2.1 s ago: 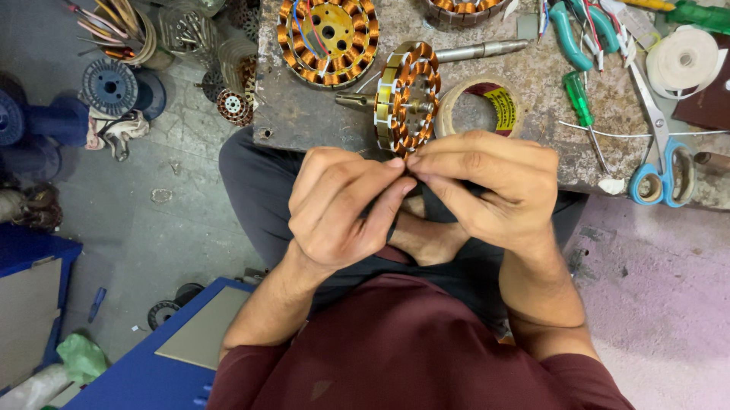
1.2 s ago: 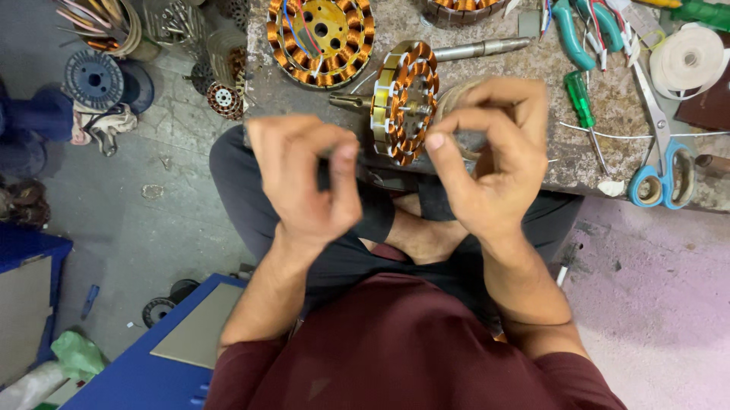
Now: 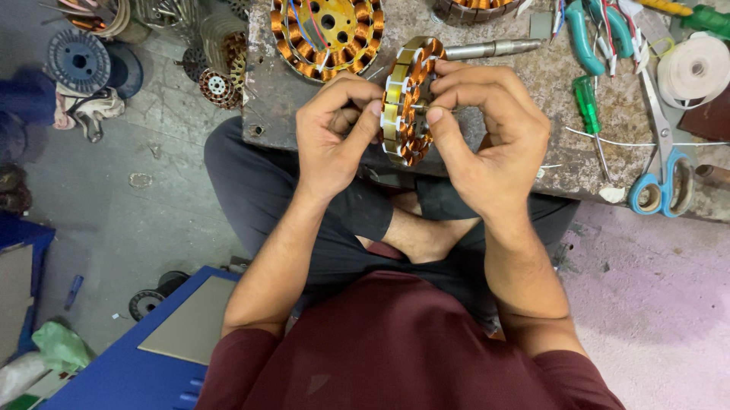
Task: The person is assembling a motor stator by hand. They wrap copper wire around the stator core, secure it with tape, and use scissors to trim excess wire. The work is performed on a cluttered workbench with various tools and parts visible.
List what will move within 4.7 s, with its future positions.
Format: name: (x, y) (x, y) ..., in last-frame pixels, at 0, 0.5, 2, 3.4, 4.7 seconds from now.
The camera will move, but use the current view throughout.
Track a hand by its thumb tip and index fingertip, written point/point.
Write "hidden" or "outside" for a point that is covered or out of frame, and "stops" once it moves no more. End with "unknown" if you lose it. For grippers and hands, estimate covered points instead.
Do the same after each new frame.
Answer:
short white insulation sleeve: (551, 166) (551, 166) (551, 166) (551, 166) (449, 131)
left hand: (378, 104)/(383, 101) (377, 103)/(381, 101) (377, 105)/(379, 99) (376, 107)/(372, 100) (385, 135)/(373, 108)
right hand: (433, 107)/(440, 108) (432, 108)/(439, 110) (431, 113)/(440, 98) (565, 166)/(575, 152) (456, 132)/(465, 125)

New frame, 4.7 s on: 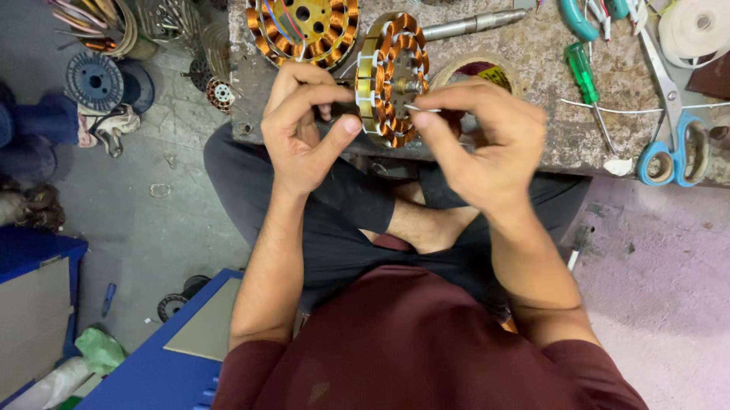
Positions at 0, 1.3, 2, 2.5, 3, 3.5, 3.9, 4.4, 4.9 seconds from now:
left hand: (359, 120)/(347, 95) (364, 118)/(357, 90) (347, 129)/(335, 88) (385, 192)/(372, 179) (365, 177)/(352, 170) (312, 140)/(303, 139) (328, 94)/(329, 83) (347, 107)/(347, 96) (356, 106)/(353, 94)
right hand: (428, 110)/(435, 102) (402, 99)/(406, 88) (427, 129)/(417, 115) (398, 167)/(396, 157) (396, 183)/(399, 163) (426, 119)/(435, 112) (423, 99)/(430, 92) stops

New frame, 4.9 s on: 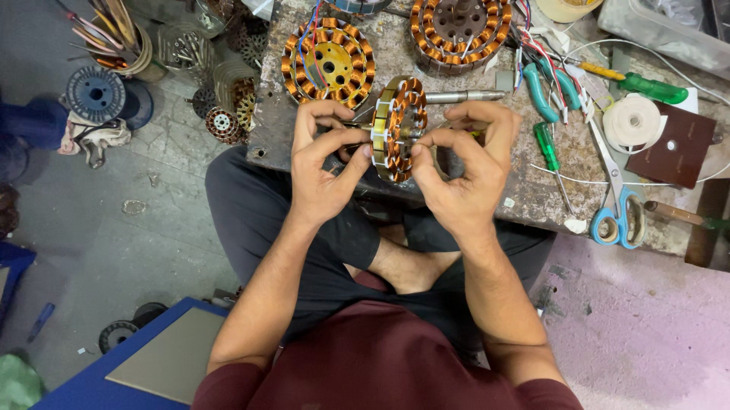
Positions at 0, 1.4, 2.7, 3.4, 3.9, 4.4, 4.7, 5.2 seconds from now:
left hand: (370, 147)/(369, 137) (370, 145)/(369, 134) (366, 140)/(358, 122) (370, 139)/(367, 135) (279, 148)/(274, 142) (368, 142)/(370, 130) (362, 128)/(360, 122) (357, 123)/(351, 121)
right hand: (420, 149)/(428, 144) (429, 149)/(438, 133) (414, 150)/(419, 140) (404, 159)/(420, 127) (384, 196)/(434, 107) (395, 193)/(424, 144) (401, 173)/(424, 133) (395, 157)/(414, 120)

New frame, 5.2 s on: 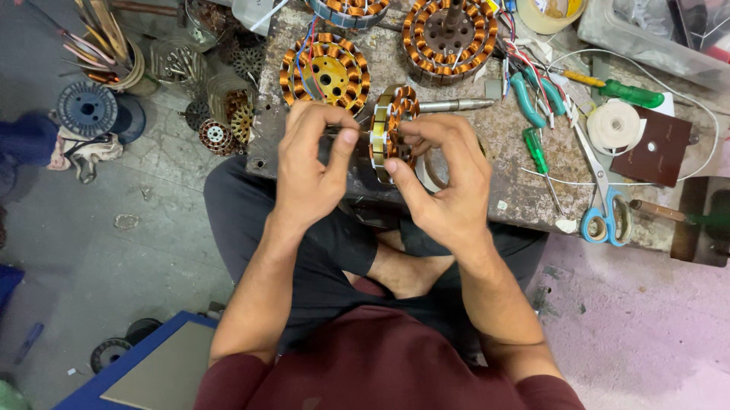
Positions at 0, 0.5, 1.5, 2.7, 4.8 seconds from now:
copper-wound stator with steel shaft: (394, 131) (395, 133) (398, 137) (398, 136) (408, 124)
left hand: (353, 129)/(346, 127) (294, 124)/(288, 125) (352, 139)/(353, 134) (367, 137)/(365, 136) (357, 158)/(350, 137)
right hand: (390, 160)/(406, 125) (344, 138)/(341, 128) (402, 142)/(404, 137) (404, 147)/(407, 133) outside

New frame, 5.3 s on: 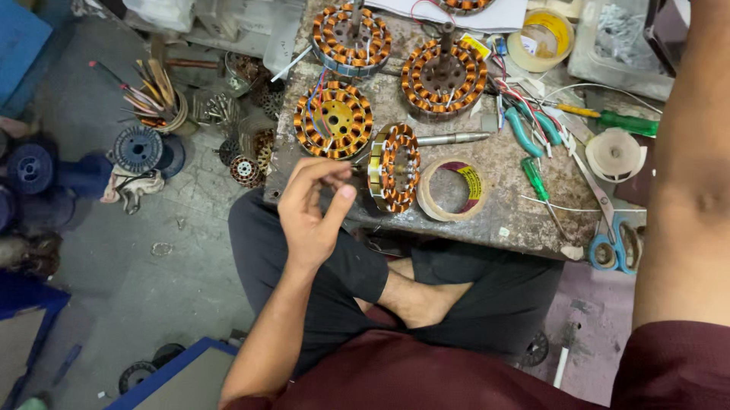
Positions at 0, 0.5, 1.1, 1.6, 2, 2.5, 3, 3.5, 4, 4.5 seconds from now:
copper-wound stator with steel shaft: (394, 167) (381, 183) (381, 192) stops
short white insulation sleeve: hidden hidden (378, 208) (370, 205) (364, 204) (350, 197) stops
left hand: (352, 189)/(345, 166) (361, 207)/(348, 189) (361, 221)/(349, 199) (362, 221)/(350, 198) (361, 221)/(349, 194) (363, 251)/(340, 226) (375, 265)/(367, 259) (356, 252)/(348, 247) (359, 243)/(354, 240) (333, 199)/(329, 185)

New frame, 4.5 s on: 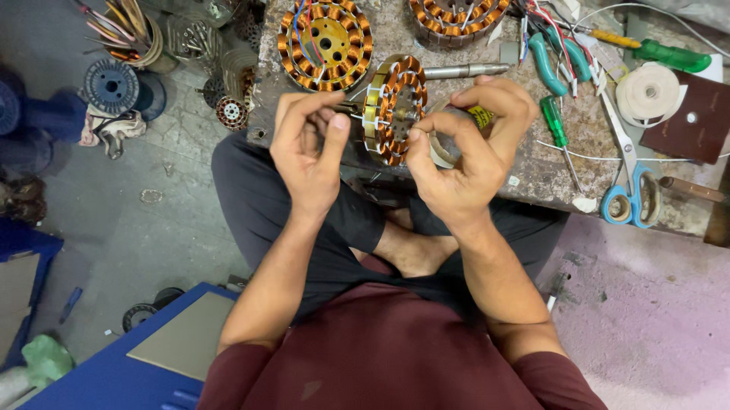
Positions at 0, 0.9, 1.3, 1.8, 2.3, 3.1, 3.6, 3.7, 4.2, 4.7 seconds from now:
short white insulation sleeve: (358, 117) (359, 115) (361, 119) (362, 119) (365, 118) (365, 124) stops
left hand: (343, 118)/(338, 101) (355, 119)/(353, 108) (356, 121)/(355, 110) (358, 122)/(353, 110) (357, 123)/(351, 108) (340, 136)/(324, 110) (361, 133)/(354, 126) (362, 132)/(355, 125) (367, 132)/(359, 121) (370, 155)/(365, 149)
right hand: (415, 131)/(427, 129) (403, 131)/(415, 125) (396, 140)/(411, 106) (393, 125)/(400, 117) (403, 130)/(405, 121) (401, 155)/(417, 133) (396, 162)/(413, 137) (395, 163)/(412, 138) (394, 163)/(406, 134) (441, 157)/(450, 142)

